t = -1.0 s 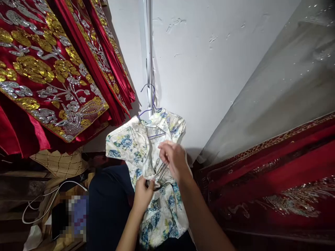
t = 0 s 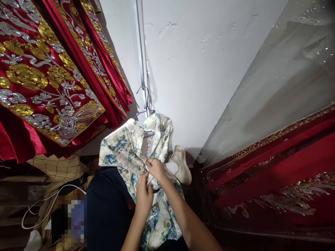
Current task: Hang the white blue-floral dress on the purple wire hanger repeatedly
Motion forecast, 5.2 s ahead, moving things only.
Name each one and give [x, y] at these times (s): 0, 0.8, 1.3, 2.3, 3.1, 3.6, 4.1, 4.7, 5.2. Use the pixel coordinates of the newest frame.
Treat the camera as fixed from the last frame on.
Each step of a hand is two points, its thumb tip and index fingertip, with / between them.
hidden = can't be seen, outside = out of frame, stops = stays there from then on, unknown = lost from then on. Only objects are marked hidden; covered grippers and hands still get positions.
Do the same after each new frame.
white blue-floral dress: [147, 174] [150, 176] [152, 176] [154, 177] [151, 201] [142, 193] [150, 202] [153, 183] [154, 194]
left hand: [151, 183]/[152, 174] [154, 174]/[155, 178] [152, 180]/[151, 186] [124, 159]/[122, 164] [145, 176]/[150, 171] [178, 250]/outside [143, 174]/[159, 184] [123, 175]/[126, 172] [128, 206]/[124, 198]
right hand: [148, 164]/[150, 168] [154, 169]/[154, 178] [155, 121]/[153, 127] [148, 180]/[149, 188] [149, 191]/[145, 176] unknown

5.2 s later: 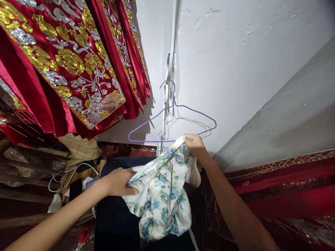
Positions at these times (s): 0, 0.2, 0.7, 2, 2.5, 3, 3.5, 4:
white blue-floral dress: [165, 190] [166, 190] [165, 184] [167, 170] [170, 168] [175, 167] [159, 183] [152, 189]
purple wire hanger: [173, 120] [173, 120] [173, 120] [173, 120] [173, 120] [186, 115] [133, 160] [138, 161]
left hand: [140, 195]/[136, 187] [131, 164]/[129, 162] [138, 125]/[134, 128] [145, 115]/[141, 122] [140, 122]/[140, 126] [154, 135]/[157, 123] [111, 181]/[127, 170] [119, 159]/[134, 155]
right hand: [185, 143]/[188, 146] [190, 144]/[194, 148] [179, 149]/[174, 150] unknown

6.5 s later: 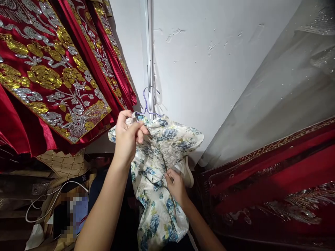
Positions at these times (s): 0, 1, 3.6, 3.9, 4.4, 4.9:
white blue-floral dress: [157, 174] [158, 177] [162, 191] [153, 180] [153, 182] [156, 188]
left hand: [144, 122]/[132, 119] [150, 144]/[142, 143] [149, 174]/[157, 165] [115, 153]/[114, 148] [118, 134]/[120, 138] [121, 157]/[123, 154]
right hand: [167, 174]/[167, 179] [152, 143]/[153, 149] [171, 178]/[169, 174] [168, 135]/[165, 124] [171, 141]/[177, 146] [174, 145]/[181, 148]

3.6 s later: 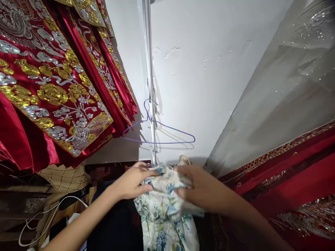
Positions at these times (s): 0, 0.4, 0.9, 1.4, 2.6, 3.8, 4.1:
white blue-floral dress: [167, 206] [157, 193] [157, 195] [160, 201] [158, 184] [155, 183] [154, 182]
left hand: [154, 187]/[161, 176] [117, 164]/[115, 159] [120, 145]/[122, 148] [123, 168]/[125, 164] [126, 140]/[131, 141] unknown
right hand: [177, 191]/[173, 187] [170, 144]/[166, 133] [173, 150]/[180, 155] [176, 154]/[184, 157] [187, 133]/[184, 135] unknown

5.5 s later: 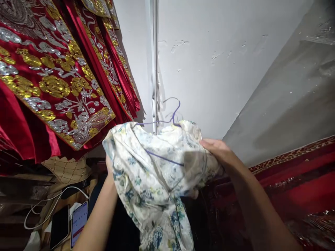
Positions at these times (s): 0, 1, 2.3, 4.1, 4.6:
white blue-floral dress: [160, 183] [152, 190] [156, 182] [160, 187] [164, 207]
purple wire hanger: [167, 136] [155, 133] stops
right hand: [199, 142]/[194, 148] [180, 154]/[190, 143] [161, 184]/[159, 196] [156, 190]/[159, 205] [177, 186]/[172, 196]

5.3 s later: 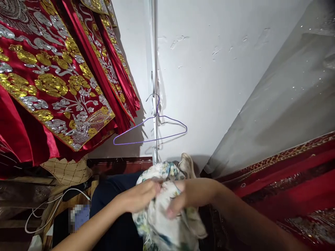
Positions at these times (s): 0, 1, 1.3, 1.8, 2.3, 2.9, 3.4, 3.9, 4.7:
white blue-floral dress: [166, 208] [160, 197] [165, 197] [176, 187] [174, 184] [162, 180] [173, 185] [168, 177] [182, 208]
purple wire hanger: [153, 128] [153, 128] [153, 128] [153, 128] [153, 128] [153, 128] [153, 128] [153, 128] [176, 141]
left hand: [161, 183]/[165, 196] [114, 149]/[119, 144] [133, 135]/[141, 129] [135, 136]/[139, 132] [132, 135]/[137, 133] [129, 132]/[132, 133] [131, 131]/[133, 134] [137, 127]/[138, 126] [182, 131]/[175, 135]
right hand: [168, 213]/[168, 213] [182, 154]/[181, 156] [189, 160]/[180, 142] [220, 139]/[208, 128] [219, 121]/[214, 117] [190, 131]/[188, 133] unknown

